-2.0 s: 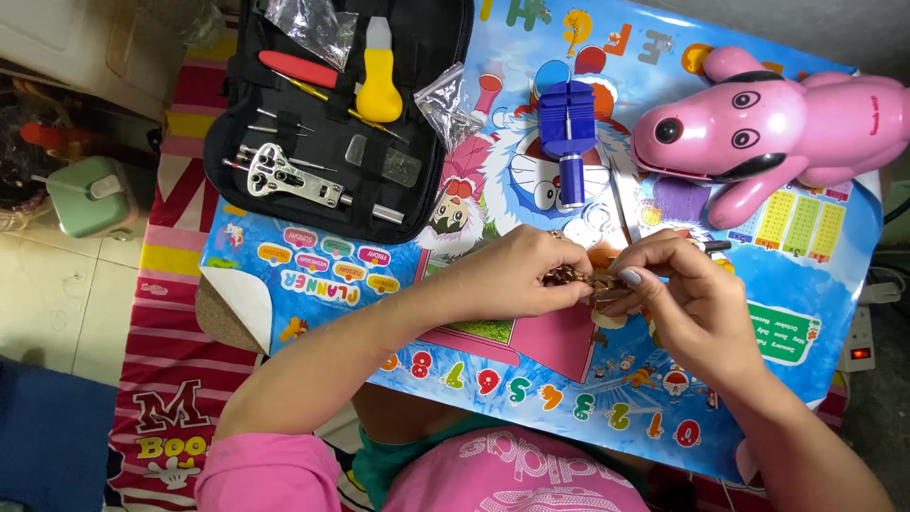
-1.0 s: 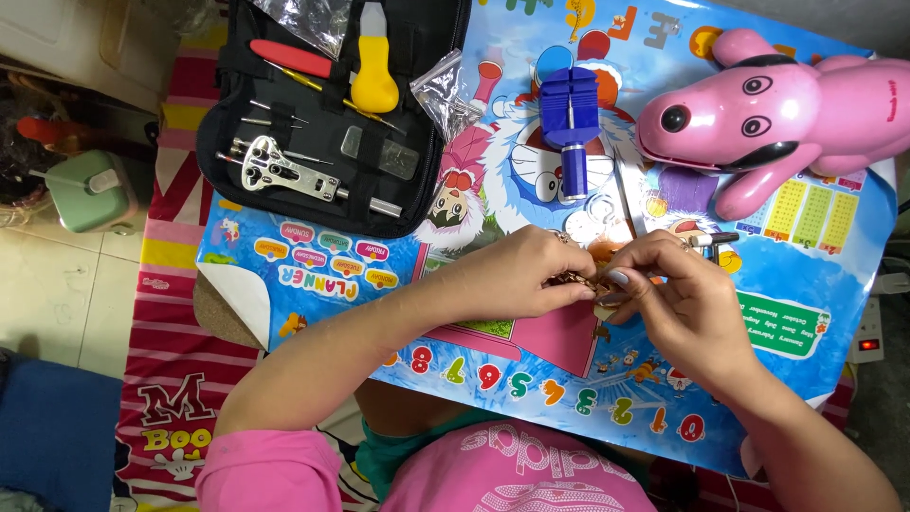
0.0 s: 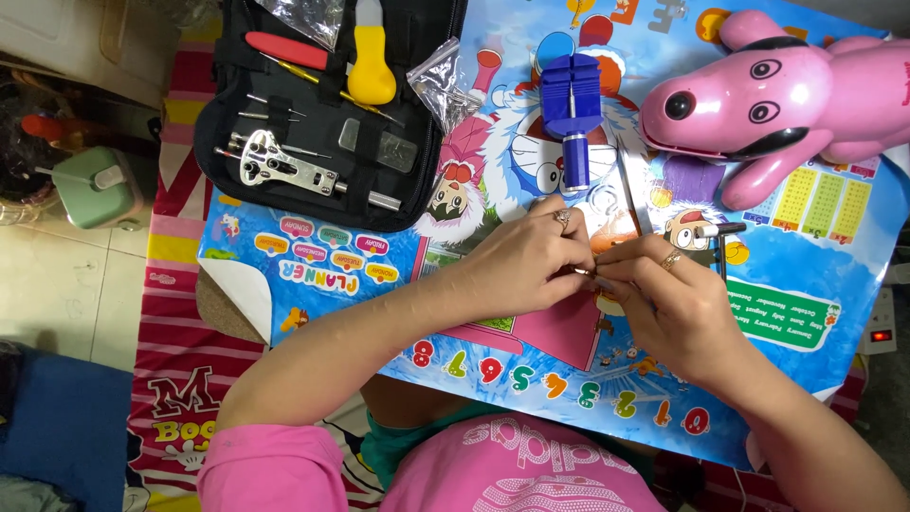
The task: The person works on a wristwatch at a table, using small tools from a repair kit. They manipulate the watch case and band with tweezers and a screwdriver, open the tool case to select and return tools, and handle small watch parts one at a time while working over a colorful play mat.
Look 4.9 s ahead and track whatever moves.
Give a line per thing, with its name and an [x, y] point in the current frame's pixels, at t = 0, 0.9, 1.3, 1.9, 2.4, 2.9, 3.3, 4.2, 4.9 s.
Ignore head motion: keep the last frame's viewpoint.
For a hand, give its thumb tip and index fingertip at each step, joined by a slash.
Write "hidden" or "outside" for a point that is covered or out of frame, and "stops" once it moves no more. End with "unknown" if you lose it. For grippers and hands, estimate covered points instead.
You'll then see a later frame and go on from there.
gold metal wristwatch: [587, 274] [629, 268] [626, 264] [625, 264] [619, 260] [621, 261] [620, 263] [629, 300] [615, 305]
small watchmaker's hammer: [719, 249] [719, 249] [725, 303] [681, 346] [664, 340] [651, 344] [664, 341] [801, 351] [645, 281]
left hand: [582, 277]/[579, 276] [602, 272]/[592, 266] [603, 270]/[599, 261] [600, 269]/[593, 264] [599, 269]/[589, 266] [591, 279]/[587, 261] [594, 280]/[587, 269] [605, 322]/[596, 309] [597, 317]/[606, 309]
right hand: [605, 269]/[601, 275] [640, 290]/[643, 243] [712, 371]/[737, 328] [694, 396]/[711, 385] [683, 399]/[698, 392] [671, 395]/[678, 387] [676, 394]/[684, 382] [716, 344]/[710, 329] [620, 334]/[625, 282]

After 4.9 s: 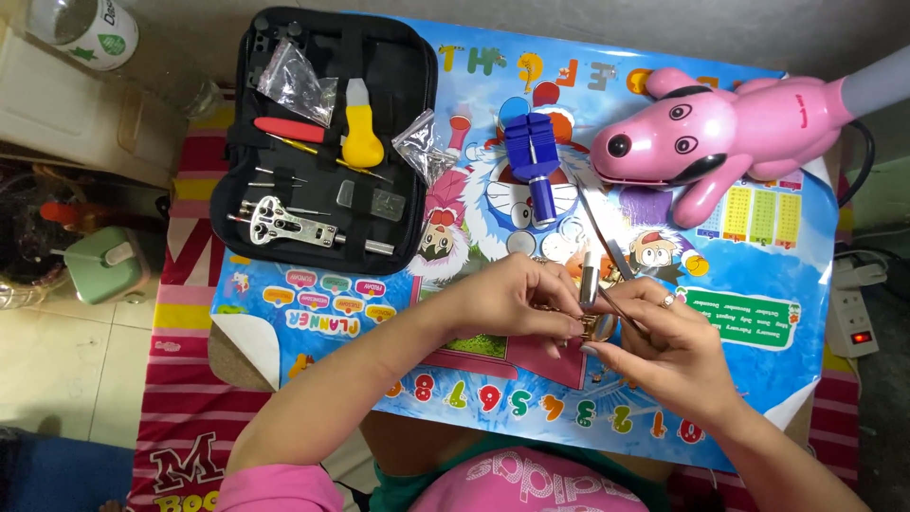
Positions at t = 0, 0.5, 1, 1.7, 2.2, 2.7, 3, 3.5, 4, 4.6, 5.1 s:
gold metal wristwatch: [586, 326] [590, 302] [587, 303] [584, 301] [581, 301] [595, 303] [597, 304] [587, 302] [574, 346] [580, 352] [591, 353]
small watchmaker's hammer: [609, 302] [651, 341] [638, 375] [622, 366] [641, 355] [707, 312] [729, 276] stops
left hand: [571, 337]/[578, 329] [562, 315]/[560, 308] [565, 311]/[558, 309] [563, 309]/[556, 307] [561, 309]/[555, 306] [581, 320]/[578, 321] [574, 305]/[580, 314] [571, 308]/[584, 301] [567, 358]/[568, 345] [570, 367]/[571, 351] [580, 371]/[563, 351]
right hand: [596, 354]/[593, 305] [661, 379]/[652, 338] [655, 397]/[660, 369] [645, 394]/[649, 367] [659, 384]/[662, 359] [718, 353]/[727, 328] [621, 361]/[629, 269] [589, 306]/[599, 280] [610, 360]/[635, 359] [611, 364]/[642, 359] [604, 363]/[645, 346]

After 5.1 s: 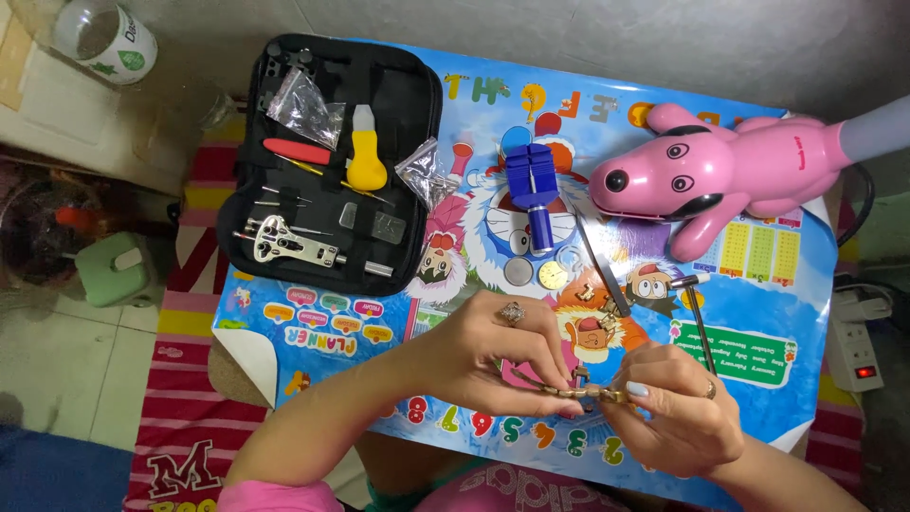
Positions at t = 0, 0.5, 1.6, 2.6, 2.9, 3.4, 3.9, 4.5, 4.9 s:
gold metal wristwatch: [583, 393] [565, 375] [543, 281] [555, 319] [551, 309] [542, 318] [572, 338] stops
left hand: [569, 415]/[553, 394] [568, 405]/[503, 372] [568, 304]/[553, 302] [569, 345]/[581, 318] [557, 326]/[573, 300] [554, 309]/[571, 300] [570, 357]/[583, 341] stops
right hand: [599, 398]/[638, 388] [594, 387]/[632, 376] [667, 281]/[670, 267] [609, 331]/[596, 329] [616, 324]/[610, 320] [647, 306]/[630, 303] [627, 325]/[617, 297] [596, 342]/[582, 331] [591, 343]/[581, 329]

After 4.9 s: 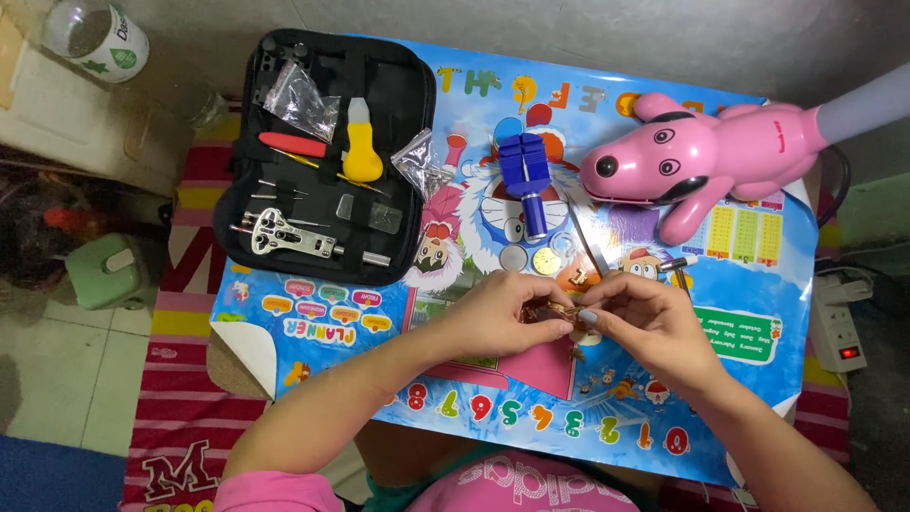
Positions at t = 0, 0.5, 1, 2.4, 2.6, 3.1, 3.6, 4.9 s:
gold metal wristwatch: [563, 313] [563, 305] [566, 304] [570, 308] [572, 306] [556, 291] [554, 296] [540, 306]
left hand: [561, 331]/[571, 318] [569, 320]/[565, 319] [555, 303]/[554, 301] [560, 313]/[558, 306] [555, 312]/[559, 303] [554, 296]/[556, 285] [551, 304]/[561, 291] [538, 320]/[547, 302]
right hand: [585, 319]/[575, 305] [583, 319]/[577, 306] [615, 319]/[609, 317] [608, 308]/[593, 307] [608, 305]/[594, 301] [592, 310]/[578, 307] [571, 317]/[564, 309] [561, 319]/[552, 312]

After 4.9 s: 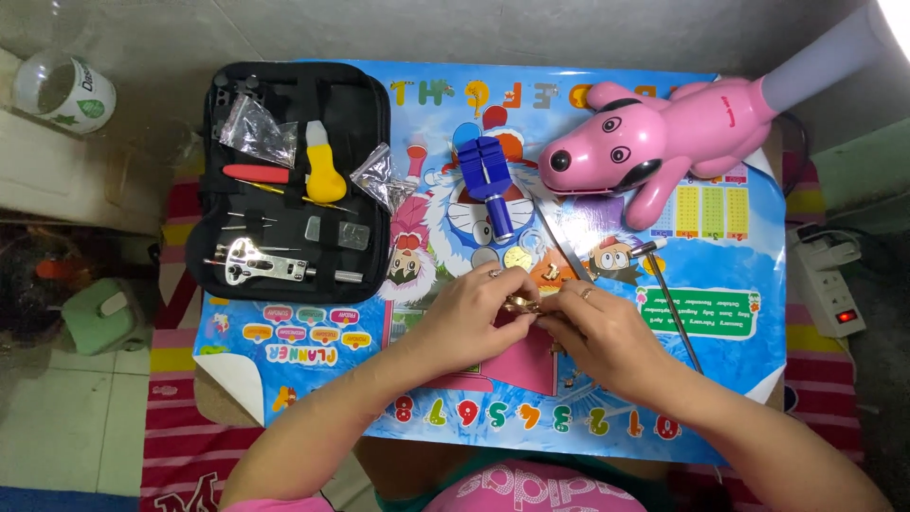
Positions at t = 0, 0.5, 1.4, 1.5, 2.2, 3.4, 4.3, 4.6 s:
gold metal wristwatch: [523, 304] [543, 297] [549, 302] [552, 303] [538, 301] [543, 309] stops
left hand: [522, 319]/[529, 300] [542, 306]/[544, 290] [546, 308]/[543, 302] [544, 308]/[542, 301] [540, 304]/[539, 289] [551, 311]/[540, 303] stops
right hand: [546, 316]/[536, 310] [570, 307]/[561, 303] [571, 299]/[558, 294] [590, 291]/[574, 287] [552, 300]/[548, 299] [559, 305]/[552, 304] stops

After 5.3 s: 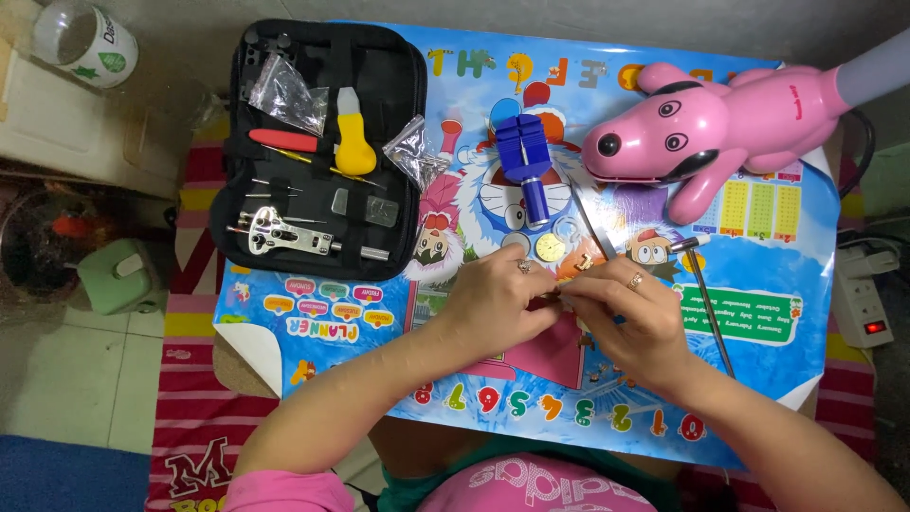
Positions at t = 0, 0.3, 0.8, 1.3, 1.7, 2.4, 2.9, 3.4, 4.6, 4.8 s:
gold metal wristwatch: [552, 296] [546, 294] [533, 287] [536, 281] [528, 276] stops
small watchmaker's hammer: [708, 307] [708, 307] [708, 307] [708, 307] [695, 307] [621, 320] [587, 324] [575, 322] [579, 322] [584, 322]
left hand: [556, 302]/[551, 292] [555, 301]/[553, 292] [549, 300]/[547, 295] [551, 305]/[551, 287] [546, 287]/[539, 275] [541, 288]/[538, 273] [541, 291]/[534, 275] [541, 292]/[532, 273] [535, 286]/[534, 276] [541, 284]/[530, 275]
right hand: [573, 283]/[559, 285] [570, 281]/[554, 289] [579, 283]/[551, 288] [591, 287]/[592, 253] [708, 353]/[711, 311] [632, 341]/[630, 318] [605, 344]/[604, 334] [597, 347]/[589, 334] [596, 352]/[595, 332] [600, 346]/[599, 329]

